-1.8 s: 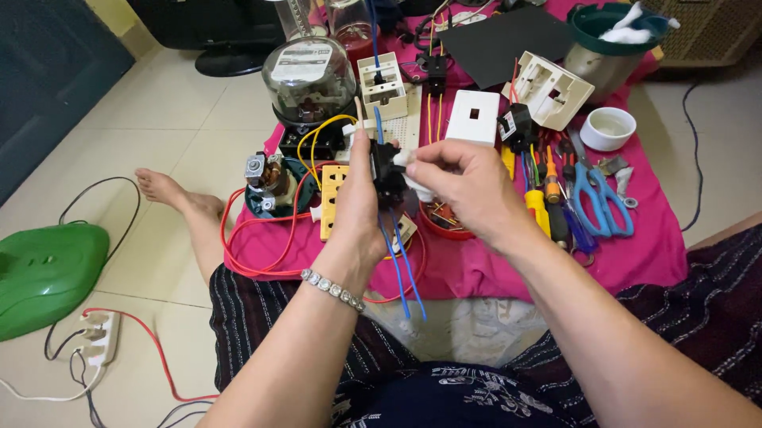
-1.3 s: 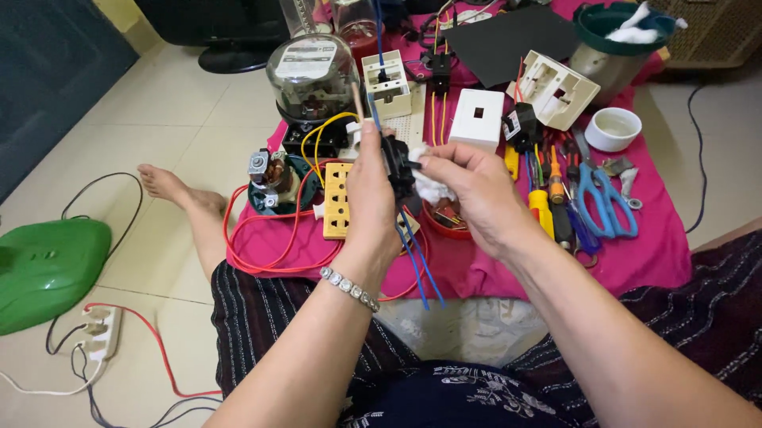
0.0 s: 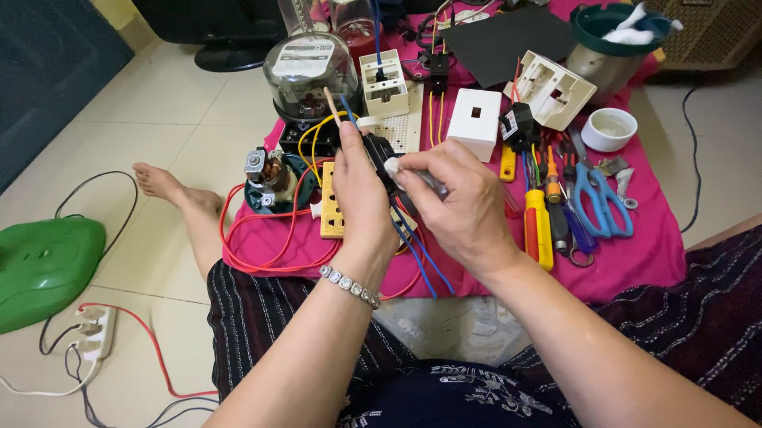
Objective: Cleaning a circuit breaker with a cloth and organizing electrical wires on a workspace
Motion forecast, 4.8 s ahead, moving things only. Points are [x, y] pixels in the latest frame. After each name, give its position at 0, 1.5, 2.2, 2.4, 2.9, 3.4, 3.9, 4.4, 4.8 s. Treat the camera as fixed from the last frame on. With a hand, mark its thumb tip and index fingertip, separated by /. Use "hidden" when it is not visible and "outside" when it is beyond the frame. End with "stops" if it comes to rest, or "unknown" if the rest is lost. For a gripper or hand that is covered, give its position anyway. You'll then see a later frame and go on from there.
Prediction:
black circuit breaker with blue wires: [381, 162] [383, 161] [397, 130] [439, 97] [505, 79] [538, 105] stops
black circuit breaker with yellow wires: [438, 71] [438, 71] [438, 71] [438, 71] [386, 31] [373, 55] [381, 76] [453, 84] [471, 97]
small white cleaning cloth: [405, 172] [412, 185] [431, 216] [458, 183] [517, 166] [566, 186] [542, 137] [504, 81] [499, 84]
left hand: [345, 121]/[371, 130] [358, 104]/[370, 133] [360, 88]/[402, 106] [380, 70]/[411, 101] [392, 92]/[371, 86] [374, 99]/[367, 108] [365, 119]/[376, 120] [437, 143]/[446, 136] [451, 156]/[460, 144]
right hand: [404, 174]/[396, 166] [403, 178]/[402, 172] [401, 188]/[410, 204] [447, 151]/[440, 162] [511, 125]/[506, 146] [537, 139]/[563, 163] [541, 108]/[532, 100] [523, 85]/[524, 35] [511, 86]/[507, 65]

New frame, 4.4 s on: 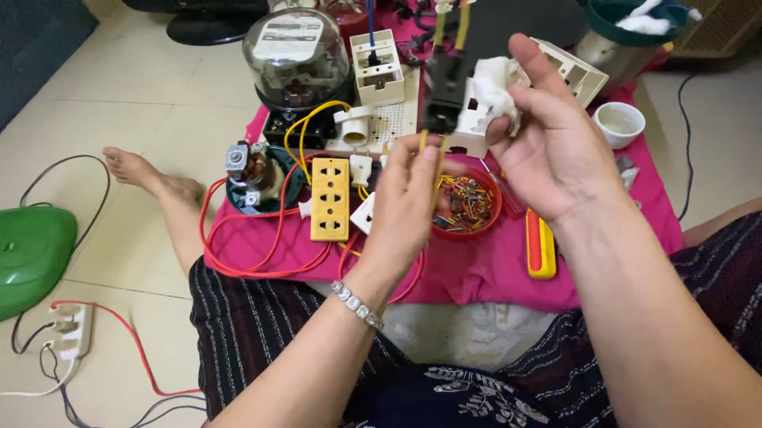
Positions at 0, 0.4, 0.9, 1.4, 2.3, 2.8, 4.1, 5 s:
black circuit breaker with yellow wires: [444, 93] [463, 105] [438, 149] [397, 154] [389, 159] [387, 155] [406, 175] [404, 179]
small white cleaning cloth: [497, 88] [492, 91] [453, 123] [419, 150] [422, 164] [404, 160] [438, 155] [429, 155]
left hand: [430, 152]/[439, 144] [445, 164]/[454, 151] [399, 133]/[434, 149] [368, 138]/[406, 158] [370, 142]/[397, 159] [366, 144]/[393, 145] [385, 146]/[420, 196] [384, 144]/[419, 177]
right hand: [515, 93]/[517, 42] [503, 93]/[500, 71] [451, 124]/[447, 96] [410, 168]/[409, 136] [415, 173]/[410, 153] [402, 167]/[391, 149] [443, 159]/[427, 150] [424, 159]/[419, 144]

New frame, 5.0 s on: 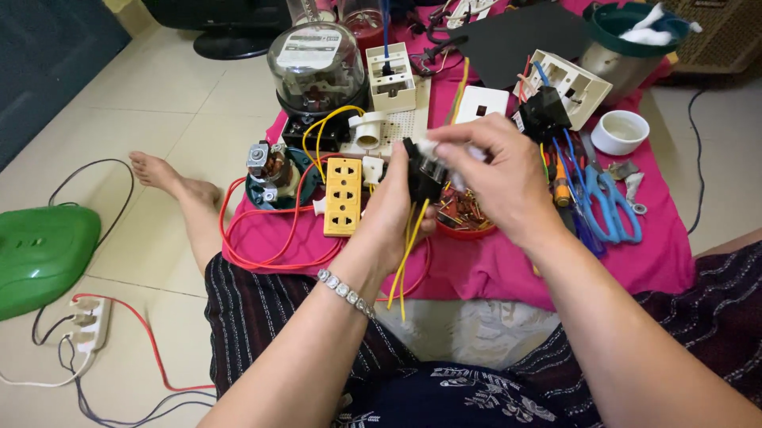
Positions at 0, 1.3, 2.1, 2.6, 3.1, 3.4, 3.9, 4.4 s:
small white cleaning cloth: [443, 150] [444, 149] [445, 157] [449, 144] [470, 135] [447, 135] [449, 146] [443, 149]
left hand: [398, 136]/[431, 172] [377, 144]/[423, 168] [388, 149]/[426, 178] [383, 148]/[427, 174] [384, 127]/[439, 172] [405, 135]/[437, 177] [406, 147]/[429, 171] [396, 147]/[423, 170]
right hand: [437, 154]/[433, 138] [422, 166]/[432, 127] [430, 159]/[429, 147] [438, 151]/[440, 142] [469, 134]/[471, 123] [447, 142]/[451, 129] [441, 146]/[442, 134] [436, 154]/[436, 140]

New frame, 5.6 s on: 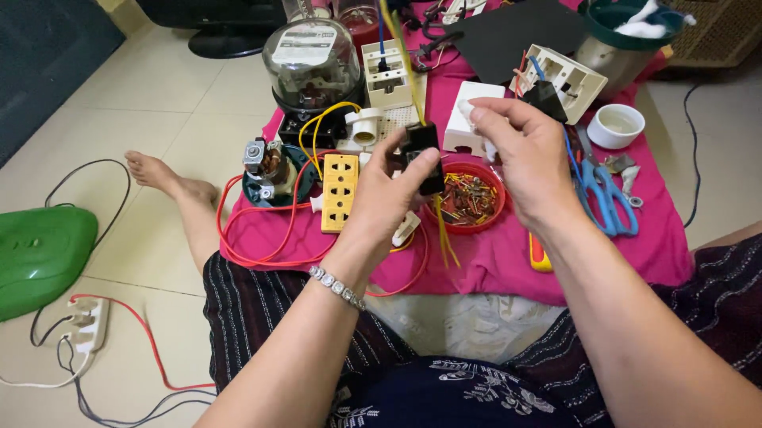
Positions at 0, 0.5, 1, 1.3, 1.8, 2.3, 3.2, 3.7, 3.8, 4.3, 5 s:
black circuit breaker with yellow wires: [423, 156] [448, 157] [416, 142] [416, 140] [450, 150] [437, 156] [432, 153] [427, 146] [417, 139] [420, 146] [413, 154]
small white cleaning cloth: [472, 118] [517, 128] [466, 139] [489, 117] [472, 132] [453, 133] [455, 143] [458, 150] [462, 153] [470, 142] [447, 153]
left hand: [435, 152]/[402, 133] [479, 166]/[454, 134] [448, 154]/[424, 130] [444, 140]/[413, 124] [456, 177]/[448, 115] [446, 182]/[436, 121] [456, 180]/[429, 120] [448, 174]/[423, 110] [440, 166]/[413, 105] [451, 163]/[412, 124] [394, 124]/[406, 127]
right hand: [474, 114]/[472, 104] [483, 121]/[479, 117] [466, 131]/[460, 140] [488, 100]/[478, 96] [473, 117]/[471, 113] [450, 131]/[449, 118] [456, 133]/[445, 130] [459, 135]/[451, 138] [459, 142]/[453, 146] [475, 130]/[470, 127] [440, 147]/[435, 139]

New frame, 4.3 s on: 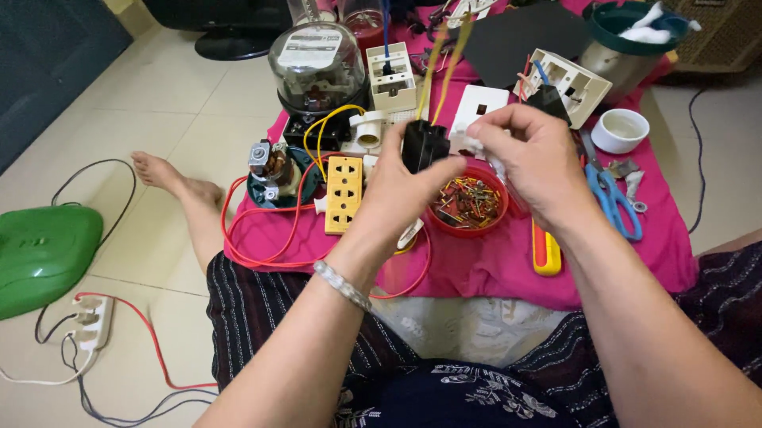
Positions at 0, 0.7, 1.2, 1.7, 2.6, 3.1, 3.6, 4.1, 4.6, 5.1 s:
black circuit breaker with yellow wires: [424, 147] [416, 156] [406, 151] [391, 145] [407, 164] [406, 164] [401, 158] [405, 162] [429, 170] [401, 166]
small white cleaning cloth: [474, 144] [451, 155] [411, 158] [417, 165] [444, 153] [409, 181] [405, 188] [410, 189] [472, 134] [407, 186]
left hand: [455, 165]/[416, 126] [398, 125]/[410, 129] [385, 128]/[386, 129] [367, 124]/[367, 126] [388, 134]/[410, 157] [377, 133]/[407, 152] [375, 135]/[400, 157] [364, 125]/[403, 145] [415, 138]/[433, 156] [351, 121]/[402, 140]
right hand: [479, 132]/[474, 130] [444, 149]/[439, 141] [417, 153]/[410, 145] [409, 174]/[404, 150] [460, 156]/[441, 142] [416, 181]/[408, 168] [404, 190]/[396, 176] [405, 192]/[399, 180] [473, 133]/[471, 118] [405, 187]/[398, 174]

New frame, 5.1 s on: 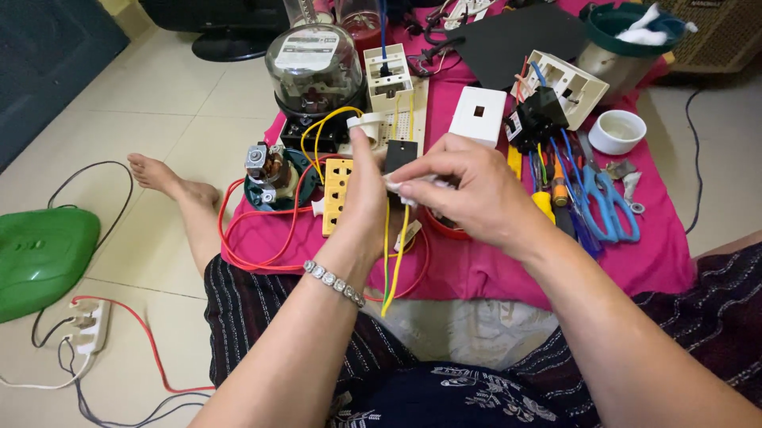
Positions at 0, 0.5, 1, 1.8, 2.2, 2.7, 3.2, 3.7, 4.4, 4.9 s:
black circuit breaker with yellow wires: [401, 169] [408, 171] [431, 179] [397, 168] [388, 163] [385, 154] [380, 147] [378, 140] [391, 140] [391, 144]
small white cleaning cloth: [407, 189] [408, 179] [461, 144] [410, 160] [415, 159] [413, 168] [386, 158] [385, 161] [422, 185] [415, 169]
left hand: [351, 124]/[402, 143] [353, 120]/[406, 146] [418, 122]/[434, 152] [376, 132]/[405, 151] [365, 136]/[401, 147] [353, 120]/[402, 137] [355, 138]/[391, 132] [354, 132]/[397, 123] [347, 101]/[360, 92] [341, 114]/[361, 103]
right hand: [405, 190]/[398, 177] [411, 180]/[405, 169] [462, 145]/[458, 135] [409, 169]/[403, 146] [417, 157]/[406, 136] [405, 163]/[405, 139] [397, 175]/[382, 159] [399, 177]/[378, 169] [421, 175]/[405, 165] [419, 176]/[416, 157]

